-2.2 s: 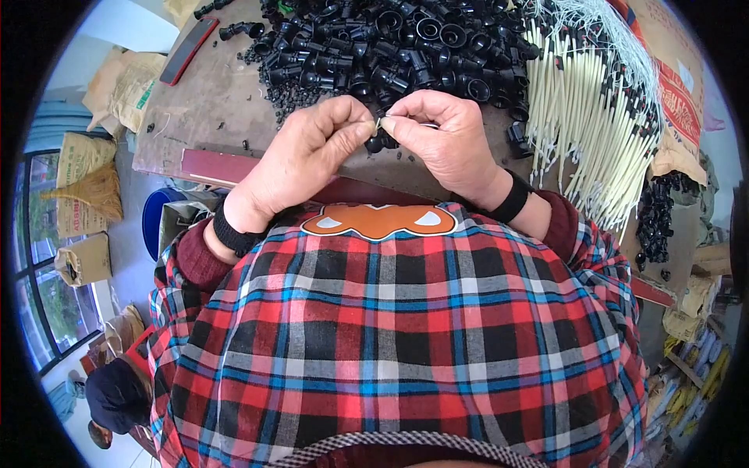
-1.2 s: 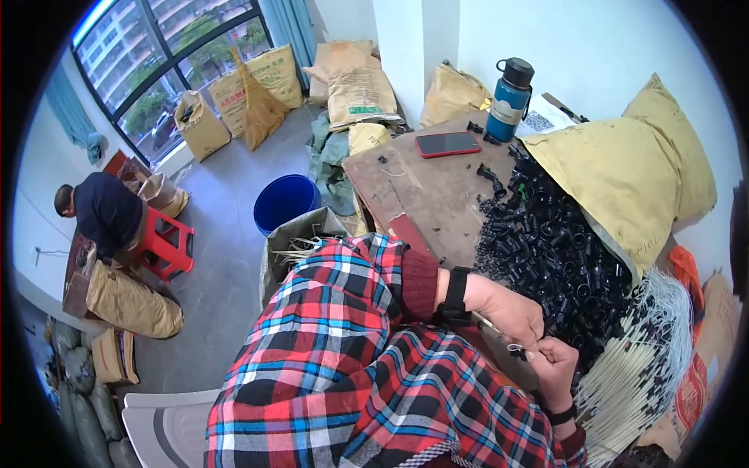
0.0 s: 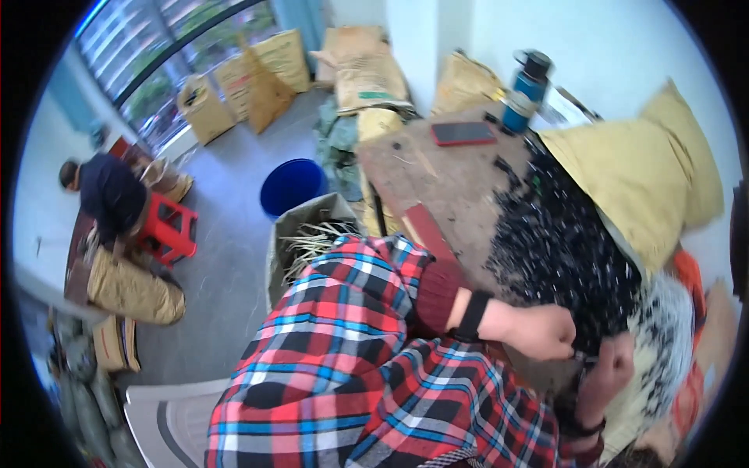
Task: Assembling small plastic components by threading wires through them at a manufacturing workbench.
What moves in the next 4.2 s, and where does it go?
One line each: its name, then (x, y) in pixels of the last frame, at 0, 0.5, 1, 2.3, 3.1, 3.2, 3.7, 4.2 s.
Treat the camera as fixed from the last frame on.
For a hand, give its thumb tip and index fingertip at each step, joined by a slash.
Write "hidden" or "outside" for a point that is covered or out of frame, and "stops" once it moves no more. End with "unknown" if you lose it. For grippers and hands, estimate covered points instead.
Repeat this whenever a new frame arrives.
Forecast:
black plastic socket housing: hidden (572, 327) (545, 305) hidden hidden hidden hidden hidden
white wire with cream sleeve: (586, 332) (599, 329) (557, 321) hidden hidden hidden hidden hidden
black plastic socket housing: hidden hidden hidden (540, 302) (541, 302) (541, 304) (539, 304) (542, 287)
white wire with cream sleeve: hidden hidden hidden hidden (592, 327) (591, 327) (572, 343) (584, 306)
left hand: (568, 352)/(555, 348) (574, 345)/(575, 330) (543, 314)/(545, 310) (539, 310)/(524, 292) (533, 317)/(546, 302) (534, 315)/(547, 303) (530, 310)/(546, 301) (538, 291)/(549, 290)
right hand: (605, 340)/(605, 362) (627, 304)/(615, 331) (571, 325)/(567, 351) (637, 377)/(632, 385) (627, 336)/(623, 330) (625, 337)/(621, 331) (595, 328)/(595, 322) (598, 335)/(590, 335)

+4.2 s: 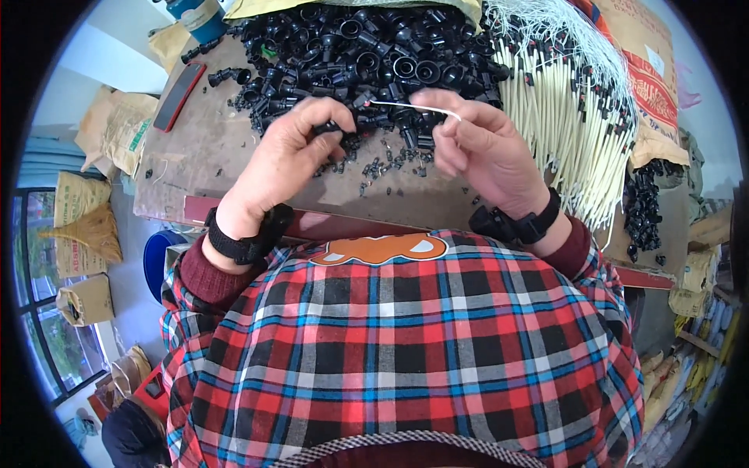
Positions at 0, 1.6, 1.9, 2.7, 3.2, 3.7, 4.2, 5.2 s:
black plastic socket housing: (339, 136) (353, 174) (353, 176) (355, 171) (362, 172) (369, 174) (387, 193) (447, 168)
white wire with cream sleeve: (404, 106) (386, 171) (382, 170) (379, 162) (268, 177) (277, 172) (472, 170) (387, 190)
left hand: (340, 143)/(350, 129) (359, 189)/(365, 162) (357, 190)/(364, 164) (359, 184)/(363, 159) (361, 185)/(369, 155) (372, 182)/(376, 157) (366, 197)/(369, 184) (365, 166)/(369, 160)
right hand: (454, 122)/(441, 132) (398, 175)/(400, 169) (397, 173)/(396, 168) (388, 167)/(386, 160) (384, 185)/(375, 158) (387, 178)/(374, 137) (385, 201)/(396, 194) (453, 144)/(451, 145)

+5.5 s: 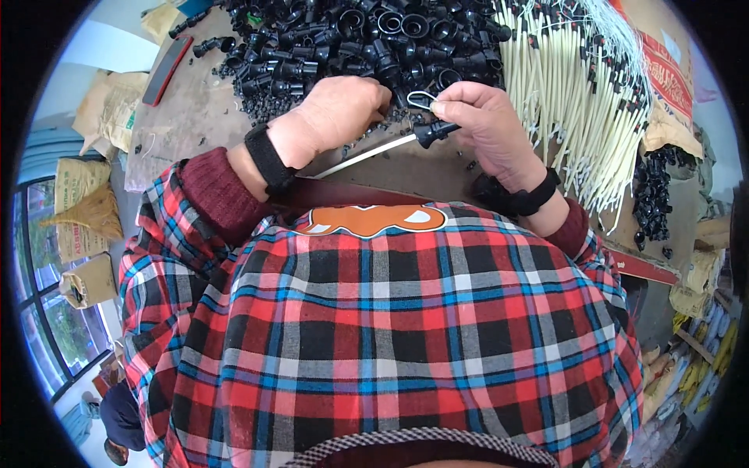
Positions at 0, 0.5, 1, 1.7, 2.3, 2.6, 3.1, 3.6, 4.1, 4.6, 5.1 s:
black plastic socket housing: (433, 132) (428, 136) (395, 138) (401, 135) (406, 126) (374, 124) (407, 138) (404, 153) (178, 202) hidden hidden
white wire with cream sleeve: (374, 152) (371, 153) (397, 118) (401, 119) (383, 123) (431, 95) (413, 134) (413, 154) (277, 160) hidden hidden
white wire with cream sleeve: hidden hidden hidden hidden hidden hidden hidden hidden hidden (562, 98) (461, 85)
left hand: (375, 113)/(379, 107) (352, 119)/(354, 116) (406, 101)/(390, 109) (392, 114)/(383, 118) (377, 120)/(356, 135) (365, 124)/(346, 133) (392, 139)/(373, 154) (401, 158)/(395, 160) (181, 190)/(177, 208) (312, 99)/(327, 89) (320, 115)/(326, 109)
right hand: (437, 105)/(434, 108) (429, 114)/(428, 118) (403, 118)/(397, 120) (409, 116)/(406, 112) (439, 108)/(431, 105) (473, 75)/(471, 80) (401, 151)/(431, 124) (392, 176)/(424, 153) (525, 90)/(533, 94) (565, 76)/(560, 81) (501, 64)/(491, 60)

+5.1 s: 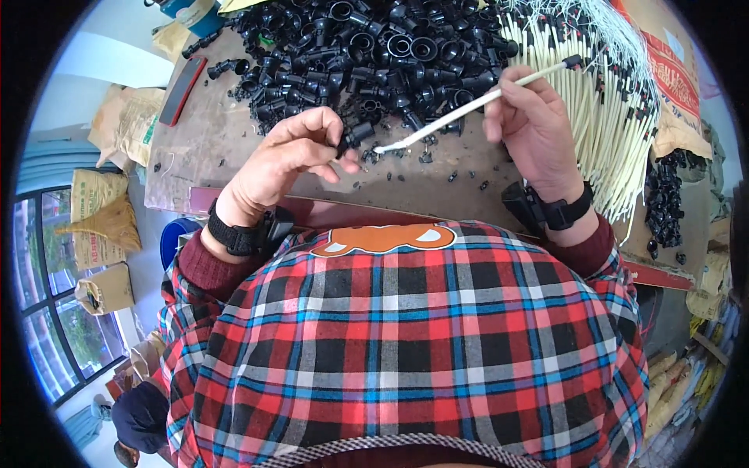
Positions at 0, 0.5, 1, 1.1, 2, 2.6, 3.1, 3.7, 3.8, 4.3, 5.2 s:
black plastic socket housing: (355, 136) (364, 155) (338, 141) (327, 136) (355, 147) (363, 155) (358, 158) (361, 163) (367, 165) (382, 176) (390, 204)
white wire with cream sleeve: (468, 108) (450, 109) (411, 119) (404, 115) (418, 105) (397, 150) (400, 140) (386, 155) (394, 166) (400, 172) (386, 194)
left hand: (333, 142)/(338, 137) (360, 163)/(372, 138) (342, 156)/(353, 127) (336, 151)/(347, 123) (361, 151)/(371, 151) (375, 161)/(377, 159) (372, 180)/(364, 151) (361, 178)/(362, 150) (362, 175)/(367, 149) (358, 180)/(370, 166) (371, 247)/(354, 212)
right hand: (506, 84)/(495, 80) (477, 91)/(466, 87) (448, 138)/(456, 140) (516, 111)/(514, 109) (419, 130)/(410, 143) (415, 157)/(416, 155) (418, 141)/(420, 137) (388, 169)/(374, 136) (385, 172)/(369, 122) (387, 181)/(372, 111) (399, 209)/(379, 207)

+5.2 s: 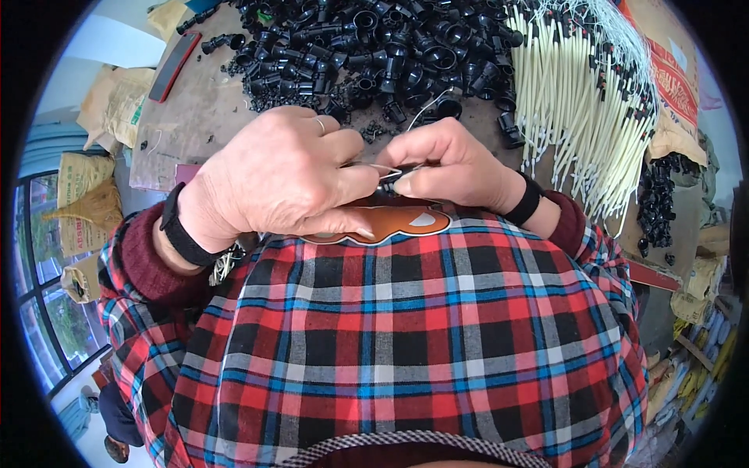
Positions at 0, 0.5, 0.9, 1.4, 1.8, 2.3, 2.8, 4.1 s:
black plastic socket housing: (390, 181) (426, 159) (422, 158) (416, 153) (413, 162) (401, 158) (409, 142) (385, 143)
white wire with cream sleeve: (386, 170) (370, 185) (368, 182) (355, 181) (359, 184) (357, 183) (382, 158) (389, 137)
tiny black plastic clip: hidden hidden hidden (366, 115) (357, 107) (392, 124) (403, 121) hidden
left hand: (368, 224)/(352, 187) (347, 142)/(342, 132) (372, 126)/(372, 120) (362, 113)/(359, 120) (354, 102)/(369, 115) (391, 122)/(409, 94) (393, 126)/(390, 123) (357, 130)/(338, 152)
right hand: (398, 186)/(377, 184) (419, 133)/(410, 144) (417, 130)/(412, 141) (415, 129)/(409, 137) (410, 138)/(404, 144) (399, 131)/(391, 133) (415, 116)/(412, 112) (452, 122)/(453, 129)

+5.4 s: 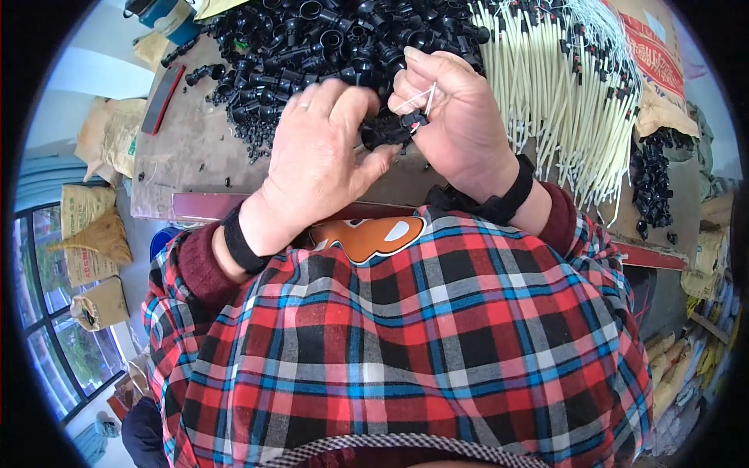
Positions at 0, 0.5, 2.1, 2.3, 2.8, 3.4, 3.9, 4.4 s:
black plastic socket housing: (387, 130) (367, 104) hidden hidden hidden hidden hidden hidden
white wire with cream sleeve: (421, 102) (420, 83) hidden hidden hidden hidden hidden hidden
black plastic socket housing: hidden hidden hidden (322, 127) (326, 149) (306, 142) (285, 122) (336, 146)
white wire with cream sleeve: hidden hidden hidden (557, 116) (394, 99) (361, 127) (350, 85) (356, 139)
left hand: (387, 126)/(371, 117) (385, 131)/(385, 113) (315, 134)/(325, 115) (326, 137)/(328, 121) (338, 171)/(344, 134) (321, 154)/(324, 130) (302, 123)/(306, 115) (340, 144)/(348, 158)
right hand: (416, 49)/(441, 87) (443, 44)/(452, 67) (560, 92)/(563, 102) (561, 69)/(565, 82) (439, 61)/(429, 59) (411, 89)/(412, 88) (401, 100)/(393, 107) (362, 155)/(361, 151)

